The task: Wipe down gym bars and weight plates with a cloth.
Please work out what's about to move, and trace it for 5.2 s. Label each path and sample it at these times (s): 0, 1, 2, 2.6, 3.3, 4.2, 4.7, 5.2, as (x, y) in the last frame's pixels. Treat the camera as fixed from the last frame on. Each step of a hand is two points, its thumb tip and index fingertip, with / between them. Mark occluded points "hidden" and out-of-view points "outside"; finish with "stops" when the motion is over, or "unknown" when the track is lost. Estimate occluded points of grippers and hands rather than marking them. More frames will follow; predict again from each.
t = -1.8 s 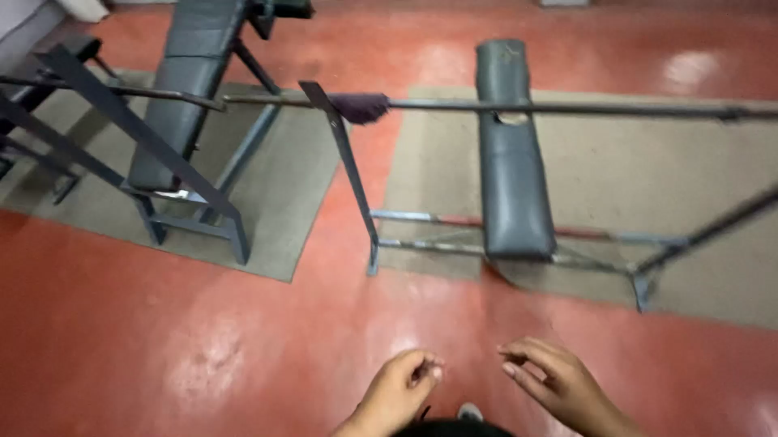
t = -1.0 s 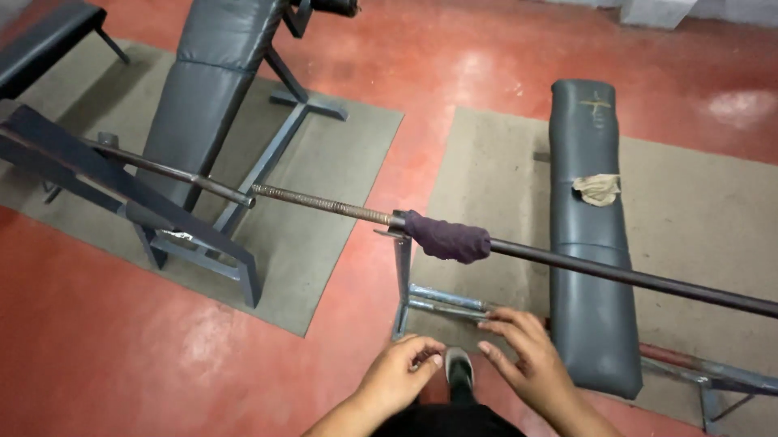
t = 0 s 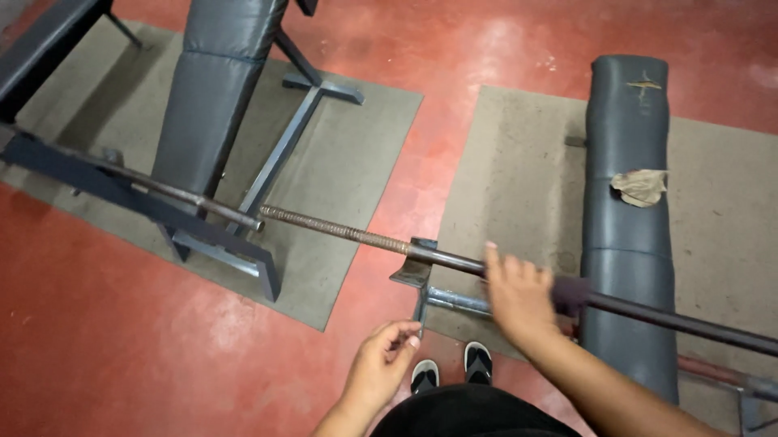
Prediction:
purple cloth: (553, 291) (528, 287) (593, 305) (640, 310) (624, 304) (678, 302) (715, 315) (618, 293)
left hand: (415, 340)/(418, 328) (423, 336)/(431, 298) (516, 329)/(524, 271) (514, 316)/(530, 257) (553, 333)/(549, 268) (569, 296)/(579, 279) (580, 294)/(585, 281) (597, 302)/(584, 282)
right hand: (492, 283)/(490, 245) (457, 294)/(483, 258) (537, 306)/(543, 276) (626, 310)/(644, 289) (636, 335)/(619, 300) (681, 305)/(695, 292) (721, 321)/(736, 302) (638, 322)/(640, 283)

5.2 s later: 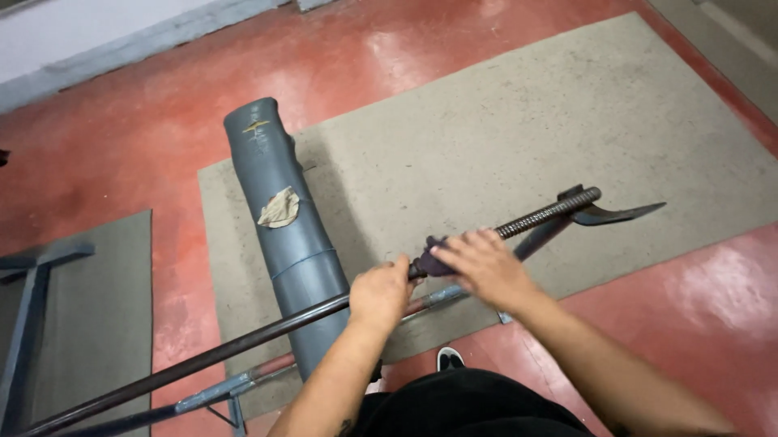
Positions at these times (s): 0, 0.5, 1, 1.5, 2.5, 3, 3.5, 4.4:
purple cloth: (444, 256) (520, 225) (562, 193) (532, 218) (538, 302) (623, 427) outside outside
left hand: (419, 282)/(401, 271) (420, 277)/(400, 272) (418, 277)/(402, 268) (422, 282)/(403, 268) (454, 326)/(440, 264) outside/(559, 378) outside outside
right hand: (455, 279)/(435, 249) (525, 234)/(508, 223) (535, 205)/(538, 183) (507, 236)/(498, 224) (543, 295)/(532, 270) (636, 426)/(627, 402) outside outside

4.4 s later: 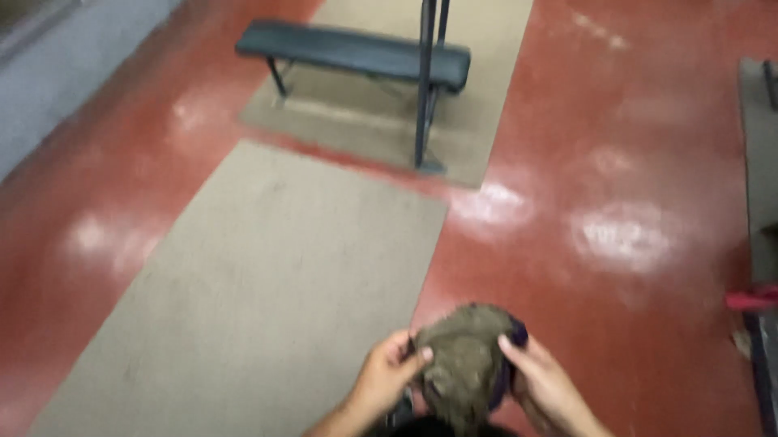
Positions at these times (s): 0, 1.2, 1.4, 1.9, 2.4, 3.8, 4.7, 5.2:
purple cloth: (468, 362) (459, 64) outside (395, 19) (388, 11) outside outside outside
metal bar with bent ends and center loop: (428, 36) (428, 36) (428, 36) (428, 36) (428, 36) outside outside outside
left hand: (428, 352)/(435, 342) (417, 76)/(416, 77) (399, 47)/(395, 47) (386, 35)/(377, 47) (376, 31)/(362, 44) (399, 27)/(376, 14) (394, 18)/(384, 11) (397, 18)/(386, 13)
right hand: (505, 345)/(488, 331) (474, 51)/(466, 52) (453, 2)/outside (403, 20)/(387, 11) (400, 11)/(386, 10) outside outside outside

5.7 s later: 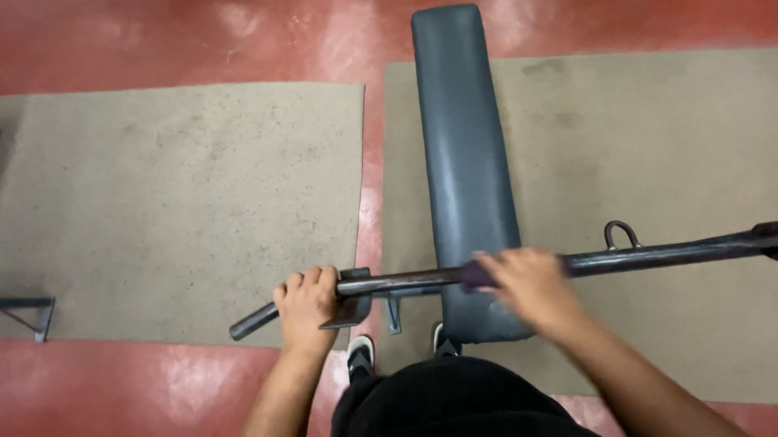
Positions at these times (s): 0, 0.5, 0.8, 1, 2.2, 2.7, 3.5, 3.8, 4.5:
purple cloth: (489, 273) (485, 258) (466, 247) (424, 258) (666, 233) (609, 204) (605, 254) (650, 247) (682, 243)
metal bar with bent ends and center loop: (622, 255) (616, 241) (613, 229) (613, 226) (595, 240) (596, 242) (582, 248) (571, 251) (569, 239)
left hand: (340, 295)/(331, 280) (345, 294)/(326, 260) (356, 300)/(327, 252) (349, 303)/(333, 253) (524, 281)/(511, 239) (563, 271)/(561, 236) (556, 267)/(556, 250) (541, 267)/(535, 256) (523, 277)/(545, 238)
right hand: (487, 295)/(480, 253) (478, 280)/(485, 252) (461, 262)/(458, 234) (433, 272)/(411, 238) (659, 247)/(658, 222) (605, 200)/(597, 195) (624, 257)/(603, 232) (655, 237)/(656, 221) (681, 253)/(682, 213)

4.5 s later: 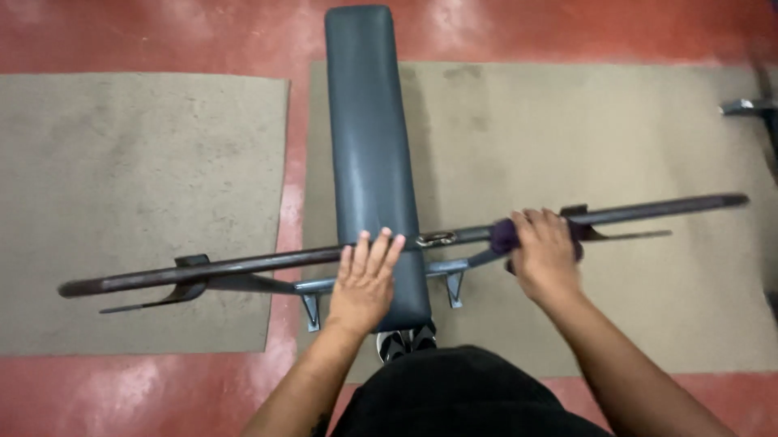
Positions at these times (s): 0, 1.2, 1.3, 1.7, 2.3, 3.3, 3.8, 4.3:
purple cloth: (520, 240) (667, 203) (645, 214) (588, 238) (604, 229) (621, 225) (685, 229) (685, 299)
metal bar with bent ends and center loop: (435, 239) (460, 256) (445, 260) (461, 245) (458, 244) (457, 234) (457, 222) (524, 205)
left hand: (387, 275)/(398, 238) (532, 264)/(512, 226) (534, 259)/(508, 235) (520, 253)/(513, 233) (517, 253)/(516, 237) (535, 235)/(532, 217) (531, 228)/(524, 203) (655, 254)/(660, 216)
right hand: (520, 250)/(518, 213) (665, 192)/(660, 168) (638, 210)/(626, 188) (605, 253)/(576, 235) (597, 252)/(576, 224) (610, 244)/(608, 210) (709, 222)/(702, 212) (711, 286)/(686, 275)

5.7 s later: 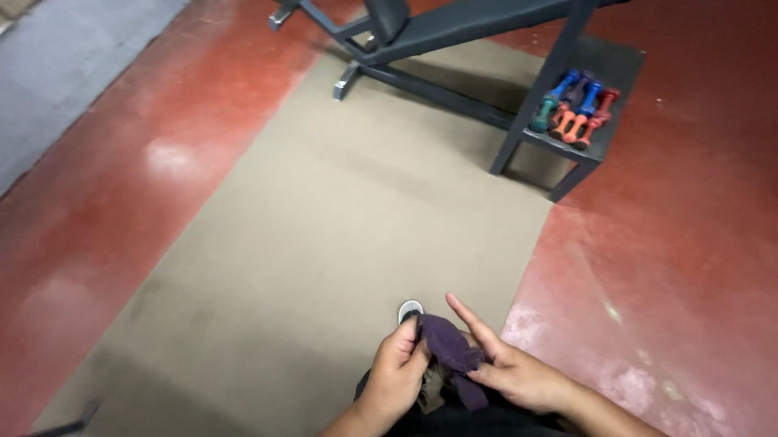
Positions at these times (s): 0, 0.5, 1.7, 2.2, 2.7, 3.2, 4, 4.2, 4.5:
purple cloth: (447, 358) (451, 273) (519, 39) outside (525, 26) (585, 34) outside outside outside
left hand: (434, 336)/(448, 332) (436, 242)/(440, 234) (488, 113)/(444, 88) (505, 93)/(491, 43) (511, 110)/(496, 54) (510, 113)/(454, 54) (486, 37)/(465, 19) (489, 12)/outside (489, 9)/outside
right hand: (464, 373)/(452, 313) (466, 288)/(456, 243) (548, 84)/(533, 52) outside (542, 42)/(521, 22) (625, 25)/(593, 19) (623, 19)/outside (617, 8)/outside outside

